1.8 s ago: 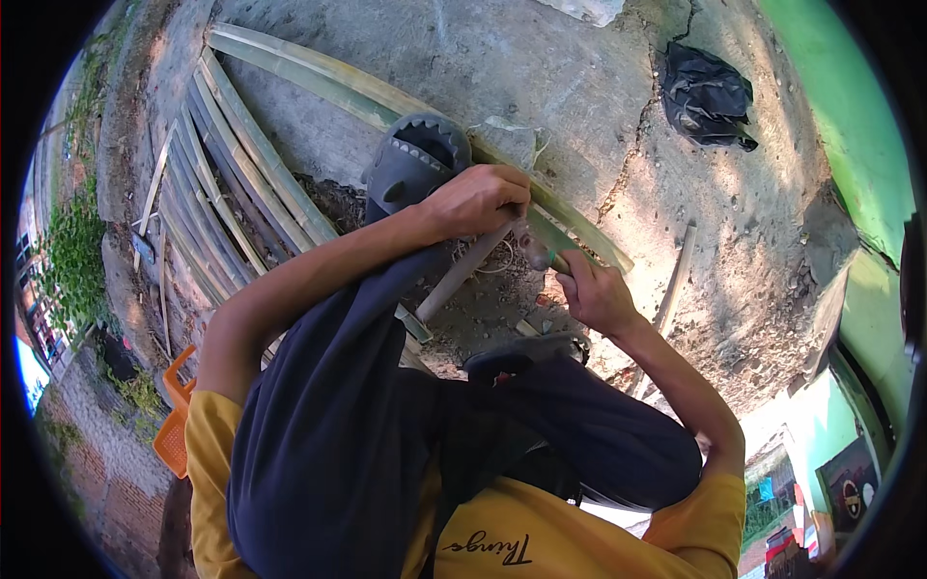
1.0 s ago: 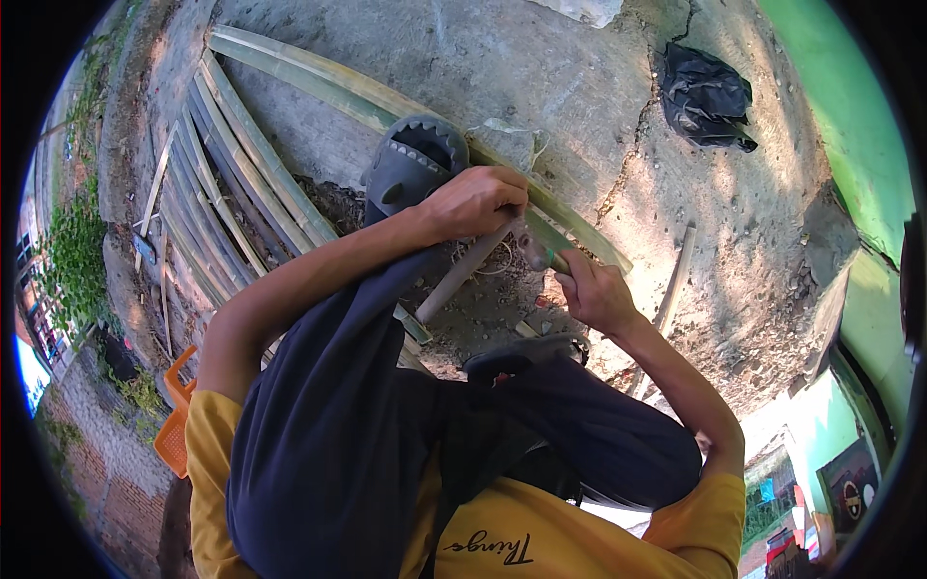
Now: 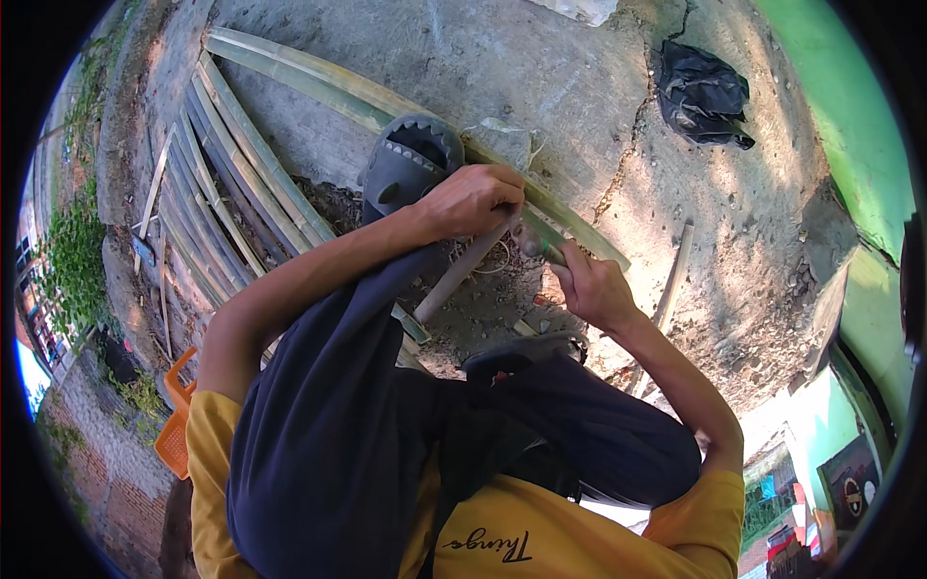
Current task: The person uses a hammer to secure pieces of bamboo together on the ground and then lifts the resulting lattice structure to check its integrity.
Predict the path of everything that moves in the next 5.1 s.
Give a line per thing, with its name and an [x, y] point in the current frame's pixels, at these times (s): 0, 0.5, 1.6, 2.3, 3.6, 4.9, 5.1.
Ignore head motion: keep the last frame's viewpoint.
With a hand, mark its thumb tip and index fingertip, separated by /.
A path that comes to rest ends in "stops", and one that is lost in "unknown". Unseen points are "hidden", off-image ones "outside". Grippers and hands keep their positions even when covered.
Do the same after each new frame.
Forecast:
hammer with teal-banded handle: [549, 252] [548, 248] [557, 262] [552, 253] [560, 187] [553, 265] [552, 264]
right hand: [554, 270]/[561, 256] [557, 267]/[565, 251] [557, 275]/[566, 257] [559, 266]/[565, 251] [520, 219]/[556, 213] [551, 277]/[554, 252] [553, 276]/[558, 253]

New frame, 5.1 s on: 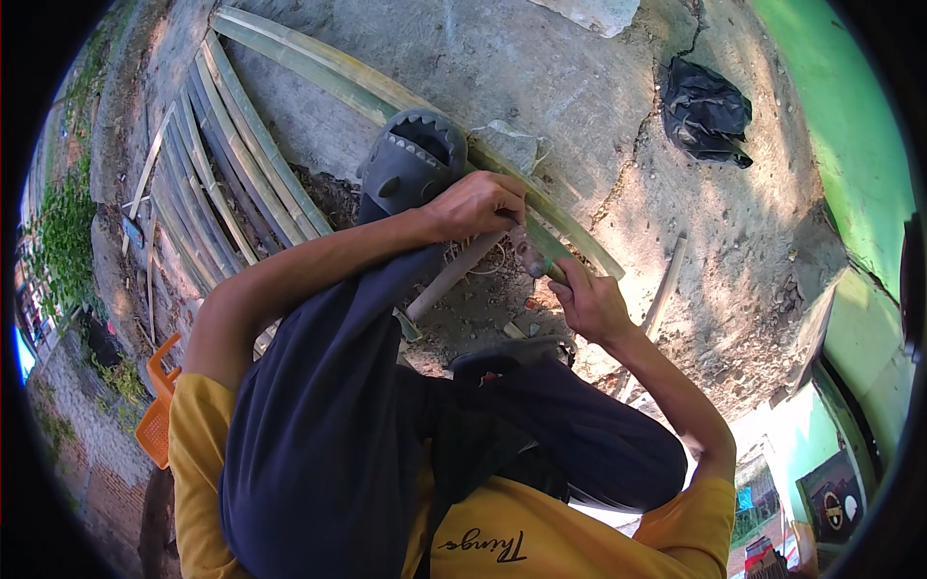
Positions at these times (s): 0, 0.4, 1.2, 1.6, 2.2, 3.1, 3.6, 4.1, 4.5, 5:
hammer with teal-banded handle: [550, 271] [550, 275] [550, 257] [554, 279] [552, 258] [566, 292] [565, 292] [560, 288] [557, 271] [562, 277]

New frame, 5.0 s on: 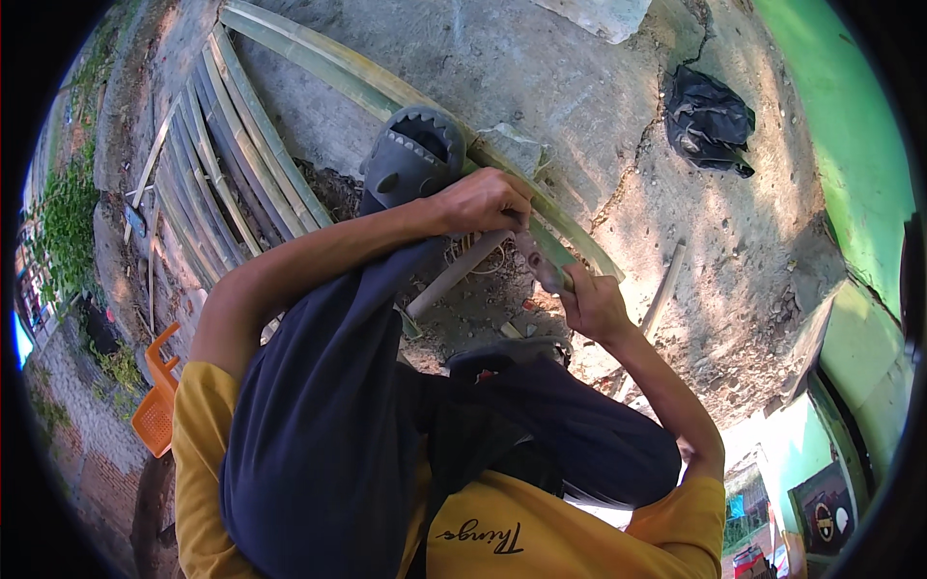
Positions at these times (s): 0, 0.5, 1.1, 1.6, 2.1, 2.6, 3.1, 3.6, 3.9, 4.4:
hammer with teal-banded handle: [561, 281] [554, 279] [549, 269] [609, 242] [600, 227] [589, 220] [582, 222] [571, 224] [574, 219] [580, 212]
left hand: [510, 220]/[521, 215] [512, 221]/[521, 218] [513, 222]/[520, 218] [517, 229]/[531, 212] [494, 213]/[531, 169] [499, 203]/[527, 173] [499, 200]/[523, 176] [504, 204]/[519, 177] [434, 236]/[429, 193] [560, 240]/[563, 258]
right hand: [556, 277]/[564, 266] [549, 279]/[560, 269] [549, 280]/[558, 266] [593, 253]/[599, 244] [559, 271]/[606, 225] [562, 263]/[599, 228] [561, 262]/[595, 232] [565, 260]/[591, 233] [561, 259]/[589, 230] [561, 253]/[594, 227]

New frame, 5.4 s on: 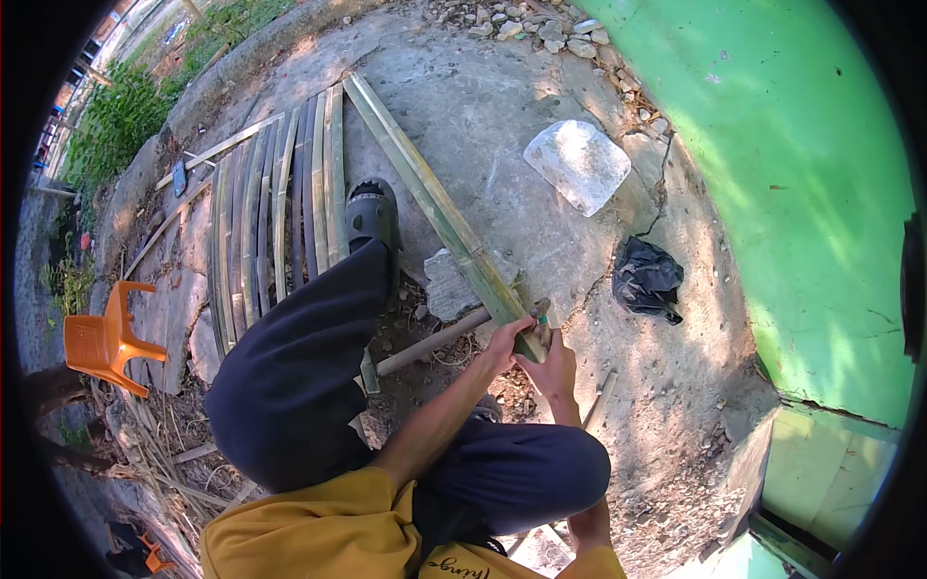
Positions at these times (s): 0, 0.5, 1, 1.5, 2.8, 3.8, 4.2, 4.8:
hammer with teal-banded handle: [542, 321] [567, 340] [515, 326] [522, 336] [541, 333] [539, 337] [518, 325] [529, 332]
right hand: [519, 351]/[547, 334] [554, 349]/[556, 338] [516, 346]/[523, 330] [517, 346]/[523, 329] [529, 339]/[531, 325] [523, 342]/[527, 330] stops

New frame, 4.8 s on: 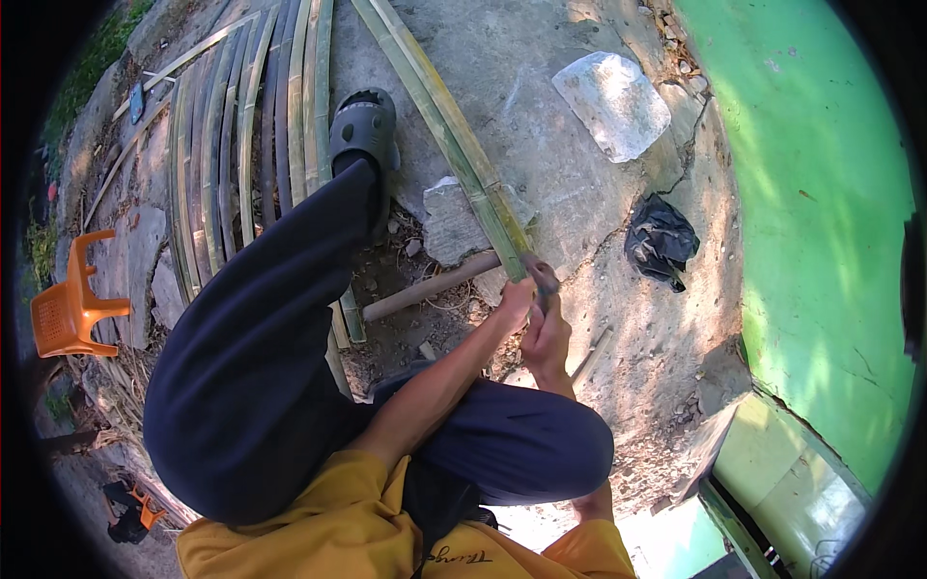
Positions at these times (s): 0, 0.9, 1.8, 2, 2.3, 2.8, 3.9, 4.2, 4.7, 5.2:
hammer with teal-banded handle: [543, 291] [572, 296] [546, 278] [556, 291] [575, 303] [553, 291] [571, 282] stops
left hand: [548, 267]/[549, 271] [547, 267]/[544, 273] [547, 267]/[541, 273] [551, 266]/[545, 273] [549, 268]/[546, 272] [544, 265]/[545, 268] [483, 255]/[489, 254] [492, 252]/[493, 250] stops
right hand: [535, 303]/[538, 290] [548, 302]/[550, 292] [540, 298]/[543, 286] [539, 297]/[541, 292] [549, 297]/[551, 289] [542, 303]/[548, 291] [532, 299]/[561, 299] stops

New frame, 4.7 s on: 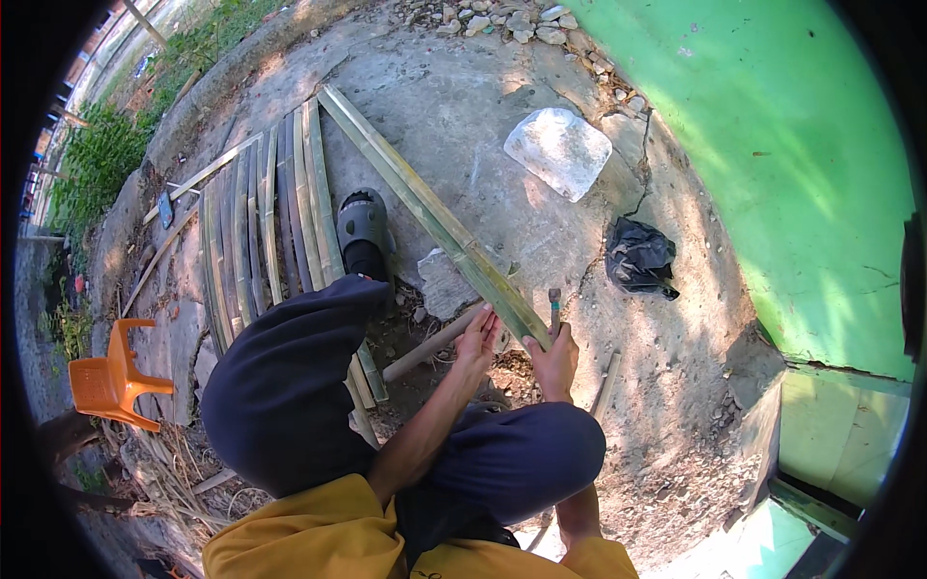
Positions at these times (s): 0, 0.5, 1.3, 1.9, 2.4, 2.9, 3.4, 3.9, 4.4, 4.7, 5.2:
hammer with teal-banded handle: [555, 310] [555, 313] [551, 313] [564, 323] [520, 325] [518, 321] [530, 324] [515, 322] [536, 325] [536, 321] [518, 312]
left hand: [486, 303]/[487, 302] [486, 302]/[485, 301] [488, 306]/[483, 305] [528, 314]/[537, 312] [540, 322]/[538, 314] [538, 316]/[530, 316] [541, 316]/[533, 318] [539, 313]/[533, 314] [543, 316]/[537, 318] [544, 316]/[536, 318] [540, 327]/[536, 313]
right hand: [528, 335]/[554, 331] [528, 336]/[554, 330] [529, 336]/[553, 331] [548, 331]/[565, 324] [520, 339]/[524, 325] [517, 336]/[522, 323] [523, 338]/[528, 326] [517, 337]/[522, 328] [520, 333]/[527, 320] [522, 330]/[530, 323] [520, 331]/[533, 313]

